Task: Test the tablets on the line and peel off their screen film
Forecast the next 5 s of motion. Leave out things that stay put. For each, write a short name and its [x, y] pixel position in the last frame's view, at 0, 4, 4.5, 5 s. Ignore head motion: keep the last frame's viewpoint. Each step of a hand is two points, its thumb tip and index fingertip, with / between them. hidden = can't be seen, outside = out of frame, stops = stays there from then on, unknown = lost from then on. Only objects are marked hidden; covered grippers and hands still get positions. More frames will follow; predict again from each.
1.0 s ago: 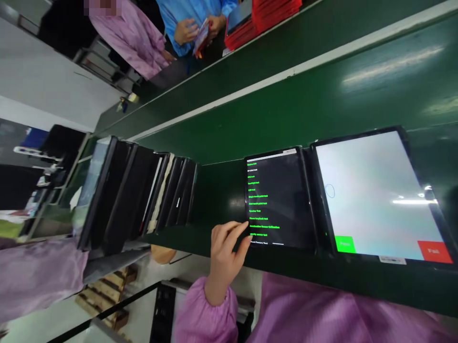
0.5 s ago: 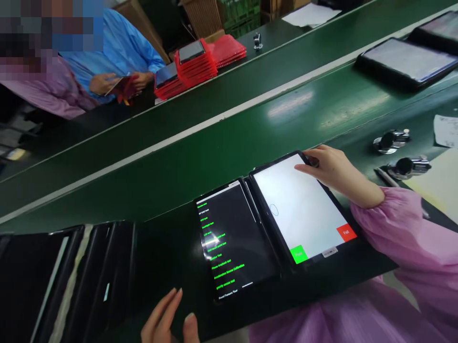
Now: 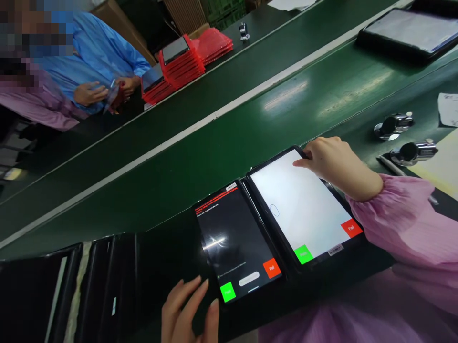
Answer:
clear ballpoint pen: [394, 169] hidden hidden [388, 253]
left hand: [206, 285]/[211, 275] [195, 229]/[195, 215] [187, 227]/[199, 218] [195, 221]/[204, 210]

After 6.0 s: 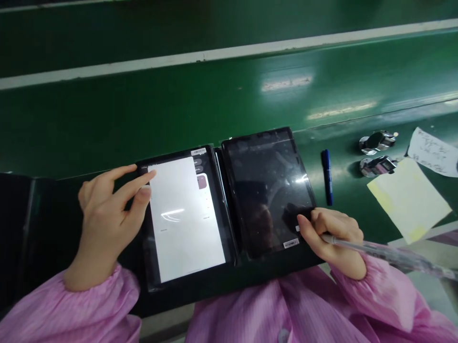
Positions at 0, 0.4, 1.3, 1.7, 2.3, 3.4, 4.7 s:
black tablet: [184, 217] [184, 217] [184, 217] [184, 217] [184, 217] [184, 217] [181, 184]
black tablet: [270, 192] [270, 192] [270, 192] [270, 192] [270, 192] [270, 192] [283, 166]
clear ballpoint pen: [386, 255] [385, 259] [387, 260] [386, 260] [386, 261] [362, 250] hidden
left hand: [145, 187]/[154, 175] [146, 188]/[156, 174] [147, 189]/[155, 174] [148, 189]/[154, 174] [147, 189]/[155, 174] [199, 190]/[206, 179] [121, 174]/[150, 181]
right hand: [299, 215]/[330, 242] [300, 216]/[328, 243] [300, 217]/[328, 243] [301, 219]/[329, 246] [303, 217]/[331, 245] [299, 219]/[328, 244] [318, 146]/[305, 144]

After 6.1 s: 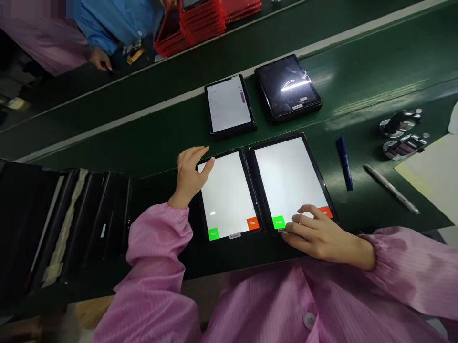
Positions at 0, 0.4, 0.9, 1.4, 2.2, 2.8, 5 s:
clear screen film: [291, 183] [291, 183] [281, 147] [278, 143] [274, 109] [294, 141] [267, 181]
left hand: [212, 159]/[212, 154] [290, 239]/[282, 212] [257, 143]/[249, 146] [257, 139]/[252, 144] [254, 101]/[243, 104] [273, 158]/[264, 157] [155, 281]/[162, 278]
right hand: [287, 231]/[283, 237] [294, 220]/[284, 220] [324, 225]/[332, 191] [325, 218]/[335, 190] [330, 162]/[323, 161] [311, 134]/[299, 129] [269, 165]/[252, 166]

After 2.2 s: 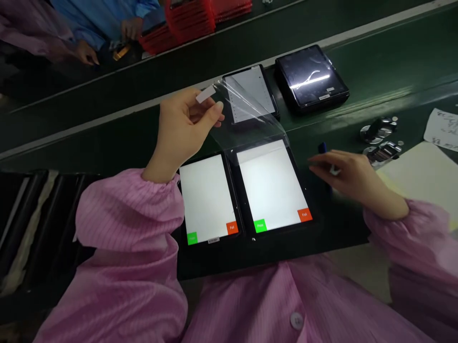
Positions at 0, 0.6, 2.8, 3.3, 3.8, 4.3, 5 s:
clear screen film: [248, 116] [264, 148] [254, 191] stops
clear screen film: [208, 198] [208, 198] [208, 198] [209, 204] [210, 153] [206, 159] [214, 205]
left hand: [229, 107]/[219, 110] [245, 166]/[239, 164] [125, 291]/[131, 289] [186, 166]/[197, 156] [197, 253]/[183, 219] [210, 250]/[184, 226] [207, 266]/[174, 236]
right hand: [311, 169]/[305, 167] [291, 141]/[283, 135] [250, 170]/[234, 171] [217, 222]/[228, 229] [217, 140]/[223, 150] [213, 150]/[222, 155] [231, 246]/[222, 230]

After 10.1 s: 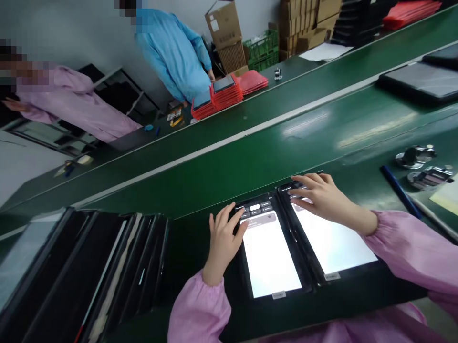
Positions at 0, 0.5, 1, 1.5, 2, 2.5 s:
left hand: [242, 219]/[244, 210] [245, 219]/[246, 210] [230, 214]/[226, 208] [244, 210]/[232, 199] [250, 216]/[234, 199] [283, 306]/[269, 262]
right hand: [292, 196]/[288, 194] [292, 196]/[288, 196] [324, 180]/[320, 167] [327, 180]/[319, 165] [325, 187]/[318, 165] [347, 267]/[323, 248]

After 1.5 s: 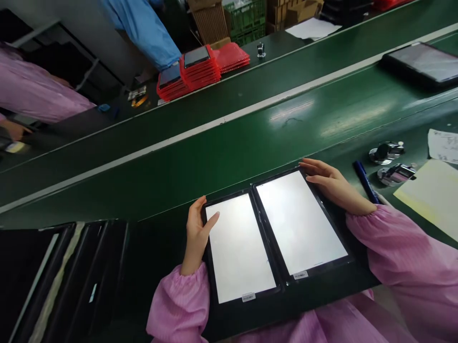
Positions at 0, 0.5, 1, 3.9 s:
stack of black tablets: [99, 281] [99, 281] [99, 281] [226, 247]
left hand: [217, 211]/[204, 198] [223, 217]/[207, 197] [255, 304]/[241, 265] [124, 307]/[179, 246]
right hand: [303, 177]/[298, 160] [302, 185]/[297, 161] [316, 266]/[294, 250] [323, 219]/[259, 177]

